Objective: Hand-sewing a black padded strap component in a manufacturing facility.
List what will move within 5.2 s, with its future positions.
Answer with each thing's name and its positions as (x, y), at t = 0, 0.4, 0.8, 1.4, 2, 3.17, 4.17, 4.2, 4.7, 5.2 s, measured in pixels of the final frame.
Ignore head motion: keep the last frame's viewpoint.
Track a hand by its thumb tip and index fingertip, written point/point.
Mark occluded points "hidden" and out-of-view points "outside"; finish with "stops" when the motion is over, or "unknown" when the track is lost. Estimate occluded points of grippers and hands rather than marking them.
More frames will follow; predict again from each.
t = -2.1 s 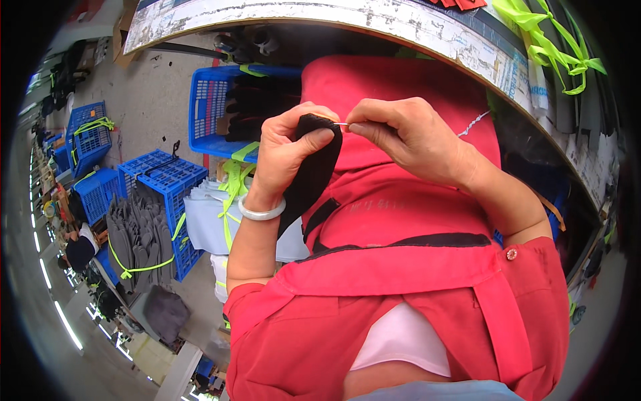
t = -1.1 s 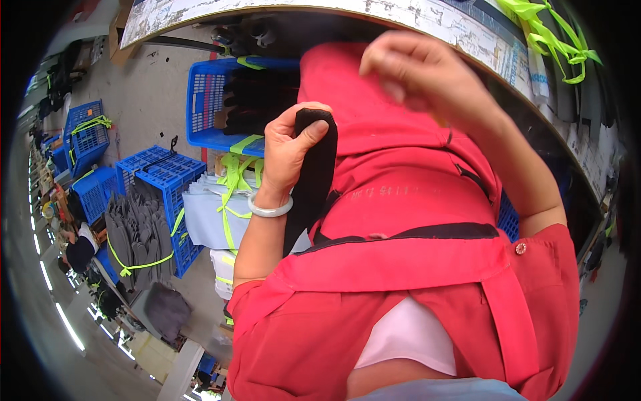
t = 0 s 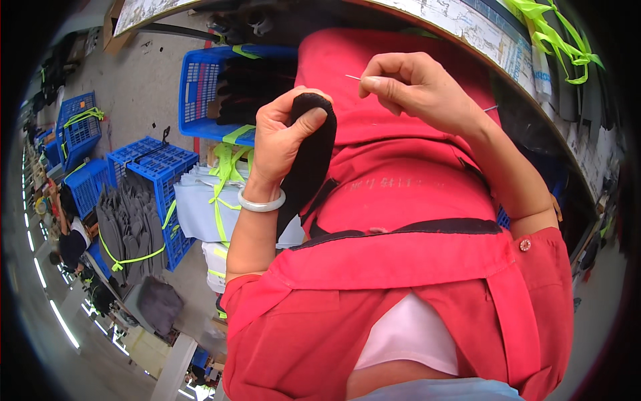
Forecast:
black padded strap with red backing: (309, 165) (312, 165) (318, 161) (325, 157) (238, 91) (304, 60) (241, 41) (241, 41) (238, 71) (236, 79)
yellow-handled needle awl: (376, 83) (363, 110) (380, 93) (497, 27) stops
left hand: (329, 115)/(329, 105) (334, 120)/(336, 108) (347, 109)/(346, 96) (365, 104)/(352, 66) (329, 88)/(328, 75) (281, 41)/(273, 34) (317, 62)/(317, 57) (320, 63)/(318, 57) (284, 54)/(304, 47) (288, 59)/(309, 48)
right hand: (368, 84)/(368, 94) (356, 112)/(359, 116) (369, 95)/(364, 96) (358, 95)/(356, 87) (347, 74)/(354, 88) (331, 54)/(333, 37) (329, 85)/(336, 84) (331, 84)/(338, 83) (327, 32)/(331, 40) (314, 64)/(326, 58)

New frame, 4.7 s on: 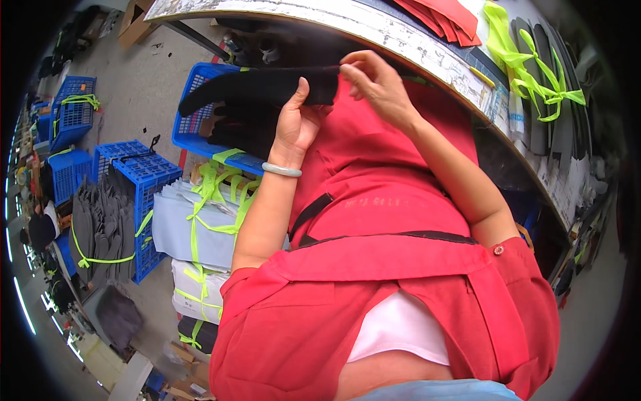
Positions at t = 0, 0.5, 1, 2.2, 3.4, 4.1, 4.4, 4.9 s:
black padded strap with red backing: (258, 85) (254, 93) (257, 92) (276, 113) (259, 88) (261, 105) (241, 37) (314, 75)
left hand: (300, 80)/(317, 77) (303, 85)/(322, 79) (301, 87)/(320, 78) (191, 114)/(200, 110) (306, 101)/(307, 95) (324, 120)/(321, 104) (259, 18)/(254, 8) (301, 48)/(298, 38)
right hand: (345, 66)/(345, 74) (326, 92)/(336, 90) (337, 98)/(328, 89) (348, 114)/(341, 101) (330, 110)/(337, 113) (357, 95)/(354, 82) outside (318, 53)/(320, 54)

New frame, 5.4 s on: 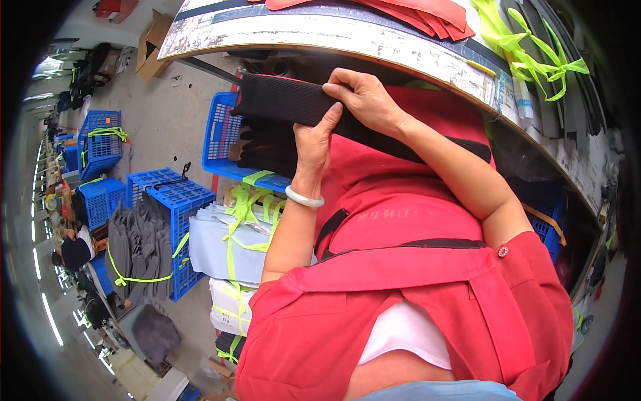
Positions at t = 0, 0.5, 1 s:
black padded strap with red backing: (356, 124) (371, 136) (387, 138)
left hand: (336, 105)/(328, 93) (317, 108)/(312, 97) (310, 112)/(312, 109)
right hand: (326, 86)/(334, 90) (327, 91)/(332, 97) (331, 103)/(339, 102)

